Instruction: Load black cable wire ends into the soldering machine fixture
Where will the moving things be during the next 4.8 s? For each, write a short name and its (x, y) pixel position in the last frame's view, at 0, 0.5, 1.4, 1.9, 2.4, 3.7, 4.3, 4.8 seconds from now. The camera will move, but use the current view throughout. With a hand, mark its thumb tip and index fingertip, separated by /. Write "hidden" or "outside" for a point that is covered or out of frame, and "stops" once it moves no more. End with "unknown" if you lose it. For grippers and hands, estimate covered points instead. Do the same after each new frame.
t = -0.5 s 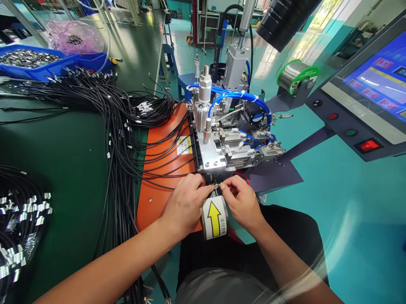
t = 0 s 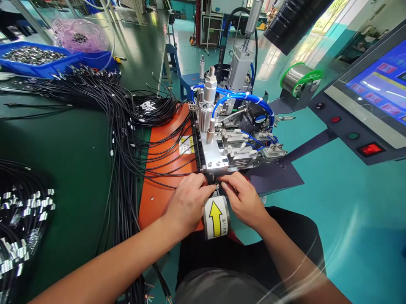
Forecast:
black cable with stripped wire ends: (160, 185) (161, 185) (160, 185) (161, 184) (167, 177) stops
black cable with stripped wire ends: hidden hidden hidden hidden hidden (151, 201) (145, 196) (156, 188)
left hand: (207, 191)/(215, 189) (208, 192)/(215, 189) (203, 192)/(207, 193) (195, 203)/(203, 198) (206, 206)/(206, 209) (223, 215)/(239, 211) (217, 219)/(240, 207) (204, 217)/(202, 226)
right hand: (225, 185)/(217, 182) (227, 184)/(225, 188) (223, 181)/(222, 189) (219, 216)/(219, 227) (172, 266)/(165, 271) (153, 215)/(155, 206) unknown

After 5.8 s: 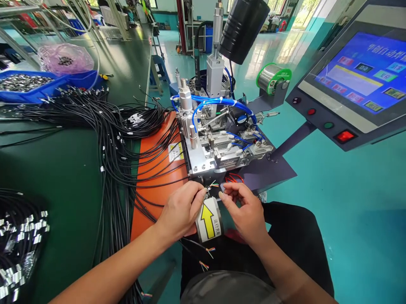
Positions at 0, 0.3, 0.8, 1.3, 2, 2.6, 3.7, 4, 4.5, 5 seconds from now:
right hand: (224, 195)/(224, 189) (225, 195)/(220, 189) (223, 196)/(217, 189) (223, 195)/(218, 190) (218, 193)/(213, 193) (213, 197)/(206, 194) (214, 193)/(213, 196) (213, 193)/(213, 196) (215, 194)/(214, 194) (216, 191)/(216, 196)

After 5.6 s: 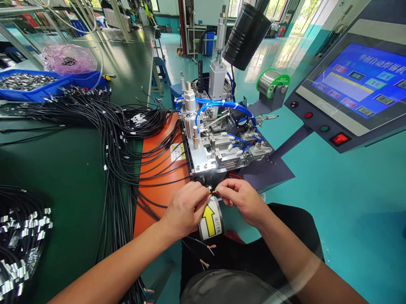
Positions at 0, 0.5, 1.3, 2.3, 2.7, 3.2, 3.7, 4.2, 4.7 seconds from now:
left hand: (208, 197)/(208, 204) (209, 197)/(208, 203) (209, 197)/(207, 204) (209, 196)/(209, 199) (203, 194)/(209, 191) (202, 193)/(209, 190) (202, 193)/(210, 190) (205, 195)/(213, 196) (202, 192)/(211, 191)
right hand: (218, 189)/(219, 196) (222, 183)/(218, 190) (222, 184)/(221, 191) (218, 184)/(218, 190) (215, 183)/(215, 189) (216, 183)/(215, 188) (216, 187)/(213, 188) (214, 185)/(214, 191) (221, 184)/(218, 189)

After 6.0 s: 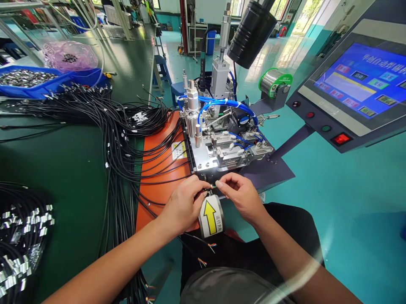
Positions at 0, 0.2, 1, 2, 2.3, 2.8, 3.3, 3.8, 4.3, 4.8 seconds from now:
right hand: (219, 183)/(220, 187) (217, 183)/(219, 186) (215, 181)/(223, 182) (215, 181)/(224, 185) (215, 181)/(224, 185) (218, 185)/(218, 189) (216, 188)/(217, 194) (218, 186)/(218, 192) (215, 183)/(212, 186) (216, 181)/(215, 188)

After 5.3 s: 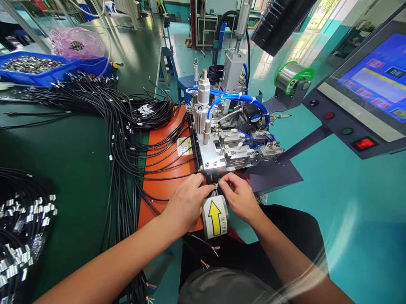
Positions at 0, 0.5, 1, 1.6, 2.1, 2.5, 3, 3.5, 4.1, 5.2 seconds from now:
black cable with stripped wire ends: (157, 198) (154, 198) (153, 197) (164, 192) stops
black cable with stripped wire ends: (153, 208) (153, 208) (153, 208) (150, 204) (160, 199) stops
left hand: (205, 193)/(214, 191) (200, 191)/(207, 192) (198, 195)/(202, 195) (191, 210)/(200, 190) (215, 198)/(221, 195) (217, 194)/(217, 196) (215, 191)/(213, 199) (214, 190)/(210, 201) (215, 191)/(211, 200) (216, 195)/(213, 200)
right hand: (220, 181)/(222, 188) (221, 181)/(221, 189) (220, 180)/(220, 189) (201, 254)/(199, 252) (224, 201)/(220, 199) (231, 197)/(231, 186) (233, 197)/(229, 187) (231, 201)/(225, 186) (227, 193)/(222, 193) (225, 193)/(223, 193)

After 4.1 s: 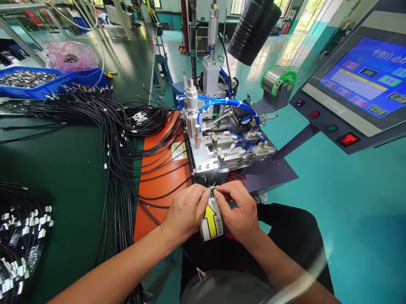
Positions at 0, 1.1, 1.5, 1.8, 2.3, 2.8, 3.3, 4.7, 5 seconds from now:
left hand: (208, 193)/(206, 202) (210, 198)/(208, 203) (212, 198)/(208, 203) (211, 199)/(209, 203) (210, 197)/(208, 201) (199, 196)/(208, 193) (196, 196)/(206, 192) (195, 196)/(207, 192) (199, 196)/(211, 188)
right hand: (220, 194)/(215, 195) (218, 194)/(216, 195) (219, 186)/(219, 196) (217, 185)/(222, 196) stops

